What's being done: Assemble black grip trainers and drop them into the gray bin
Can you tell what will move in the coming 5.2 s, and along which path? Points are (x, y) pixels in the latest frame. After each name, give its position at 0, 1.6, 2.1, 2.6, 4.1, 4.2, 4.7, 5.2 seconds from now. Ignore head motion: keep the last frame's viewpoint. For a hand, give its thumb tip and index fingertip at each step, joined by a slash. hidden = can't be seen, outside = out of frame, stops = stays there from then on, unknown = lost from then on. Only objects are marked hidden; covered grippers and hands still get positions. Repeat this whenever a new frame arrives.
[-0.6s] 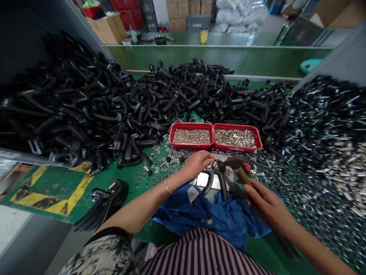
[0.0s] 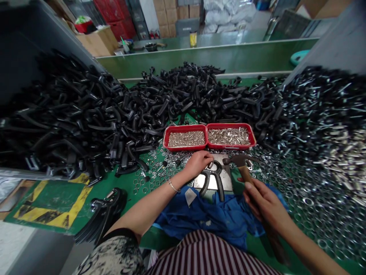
wooden-handled hammer: (254, 195) (244, 184) hidden hidden (251, 210) stops
black grip trainer: (213, 176) (214, 183) (89, 215) (83, 224) hidden hidden hidden hidden
stack of black grip trainers: (105, 212) (105, 212) (105, 212) (99, 223) (95, 209) stops
black straight grip handle: hidden hidden hidden hidden (132, 176) (135, 175) (184, 200) (152, 168)
left hand: (212, 159)/(214, 160) (211, 182)/(205, 179) (86, 213)/(85, 213) (87, 209)/(96, 218) (125, 177)/(127, 170) (127, 177)/(131, 170) (178, 201)/(184, 187) (158, 170)/(159, 168)
right hand: (245, 184)/(245, 193) (238, 190)/(235, 187) unknown

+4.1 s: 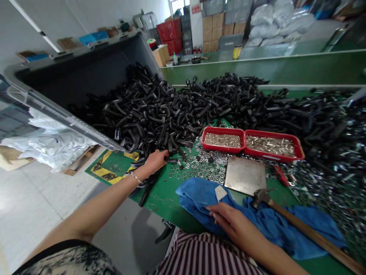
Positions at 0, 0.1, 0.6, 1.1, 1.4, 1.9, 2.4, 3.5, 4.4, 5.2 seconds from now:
wooden-handled hammer: (289, 218) (289, 218) (289, 218) (289, 218) (289, 218) (319, 228) (295, 213) stops
black straight grip handle: (170, 161) (175, 160) (221, 189) (190, 157) (203, 161) (202, 155) (253, 173) (250, 175) (250, 171) (243, 168)
silver metal spring: hidden hidden hidden hidden hidden hidden hidden (264, 180) (270, 171) (246, 156)
left hand: (166, 161)/(167, 156) (169, 160)/(172, 155) (216, 187)/(222, 178) (195, 160)/(195, 159) (201, 161)/(203, 160) (209, 157)/(206, 158) (264, 171)/(259, 171) (266, 175)/(261, 176) (253, 175)/(252, 164) (252, 162)/(247, 166)
right hand: (215, 215)/(206, 210) (226, 207)/(217, 202) (223, 197)/(218, 200) (243, 196)/(236, 188) (254, 194)/(255, 175) (283, 203)/(270, 192) (323, 181)/(313, 179) (271, 177)/(269, 181) (271, 170)/(273, 171) (294, 177)/(294, 180)

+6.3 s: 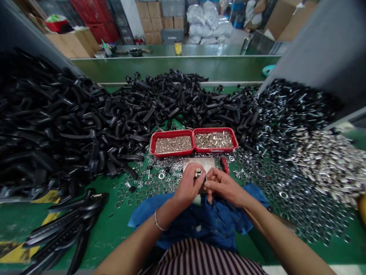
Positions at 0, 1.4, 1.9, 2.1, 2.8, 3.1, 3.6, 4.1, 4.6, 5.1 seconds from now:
black straight grip handle: (198, 177) (204, 173) (203, 176) (203, 177) (203, 182) (202, 179) (198, 181) (201, 183) (201, 186) (196, 175)
silver metal spring: (198, 172) (197, 160) (197, 162) (197, 163) (198, 166) (201, 169) (197, 171) (197, 171) (205, 169) (211, 174)
left hand: (204, 172)/(205, 173) (204, 158)/(203, 164) unknown

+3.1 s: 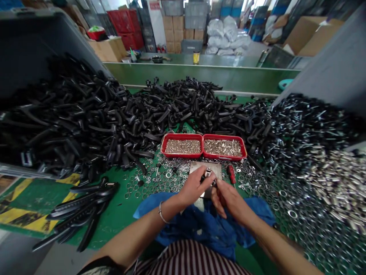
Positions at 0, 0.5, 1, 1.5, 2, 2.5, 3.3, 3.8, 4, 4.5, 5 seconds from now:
wooden-handled hammer: hidden hidden hidden hidden (247, 210) (260, 204) (260, 212) (257, 201) (254, 200) (239, 189) (243, 201)
black straight grip handle: (208, 183) (203, 185) (206, 187) (205, 190) (201, 179) (201, 179) (201, 179) (206, 181) (207, 182) (207, 182) (215, 193)
silver metal spring: (208, 173) (203, 175) (204, 175) (211, 174) (216, 180) (216, 180) (216, 180) (216, 180) (216, 180) (216, 182) (225, 181)
left hand: (213, 175)/(212, 177) (209, 177)/(207, 180) (210, 176)/(210, 177) (215, 179)/(212, 178) (212, 146)/(212, 147) (212, 146)/(211, 148) (214, 144)/(214, 146) (209, 172)/(207, 174) (210, 172)/(208, 175) (210, 191)/(209, 168) (211, 198)/(211, 178)
right hand: (216, 180)/(214, 194) (212, 185)/(206, 200) (212, 186)/(211, 197) (210, 192)/(211, 198) (241, 215)/(239, 210) (255, 211)/(256, 213) (250, 199)/(248, 205) (249, 197)/(246, 196) (244, 198)/(241, 191) (237, 194)/(231, 176) (224, 187)/(220, 184)

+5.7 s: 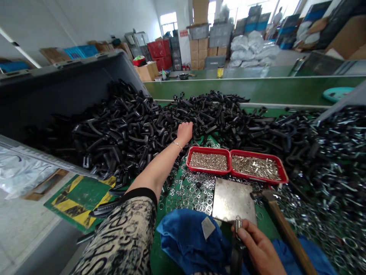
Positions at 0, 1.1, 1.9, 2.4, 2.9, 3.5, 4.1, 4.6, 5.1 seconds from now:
black straight grip handle: (237, 248) (267, 243) (250, 261) (241, 249) (232, 242) (231, 218) stops
black hooked grip handle: (188, 122) (235, 211) (238, 217) (240, 220) (231, 216) (229, 202) (229, 202) (229, 202) (235, 198)
silver metal spring: (238, 225) (261, 218) (244, 215) (249, 223) hidden hidden hidden hidden hidden
left hand: (192, 131)/(192, 127) (247, 211)/(248, 210) (240, 213)/(240, 226) (244, 228)/(238, 216) (246, 237)/(238, 208) (245, 164)/(241, 166) (239, 166)/(238, 164) (228, 197)/(225, 198) (235, 202)/(229, 201)
right hand: (238, 228)/(235, 235) (229, 210)/(224, 216) (246, 219)/(250, 226) (249, 230)/(246, 230) (238, 211)/(236, 210) (248, 164)/(249, 166) (263, 173)/(261, 170) (247, 194)/(246, 198) (259, 205)/(262, 202)

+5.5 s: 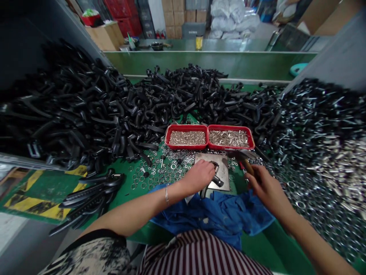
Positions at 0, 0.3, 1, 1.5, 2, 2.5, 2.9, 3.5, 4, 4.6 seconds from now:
wooden-handled hammer: (255, 177) (250, 183) (245, 188) (293, 214) (283, 206) (272, 197) stops
red-handled screwdriver: hidden (242, 166) (242, 166) (242, 166) (244, 161) (216, 152) (213, 153) (215, 154) (215, 157) (220, 154)
black straight grip handle: (213, 183) (214, 184) (216, 183) (203, 178) stops
black hooked grip handle: (213, 166) (210, 169) (210, 169) (213, 173) stops
left hand: (215, 176)/(212, 175) (212, 184)/(213, 173) (212, 183)/(208, 161) (203, 173)/(202, 165) (207, 177)/(207, 164) (208, 177)/(206, 163) (208, 177)/(206, 164) (207, 179)/(207, 164) (207, 179)/(207, 163) (209, 171)/(204, 164)
right hand: (246, 175)/(245, 169) (241, 183)/(238, 178) (234, 185)/(232, 186) (268, 182)/(268, 182) (241, 164)/(245, 163) (217, 159)/(218, 160) (216, 161)/(218, 161) (221, 159)/(222, 160) (217, 164)/(219, 164) (225, 157)/(224, 159)

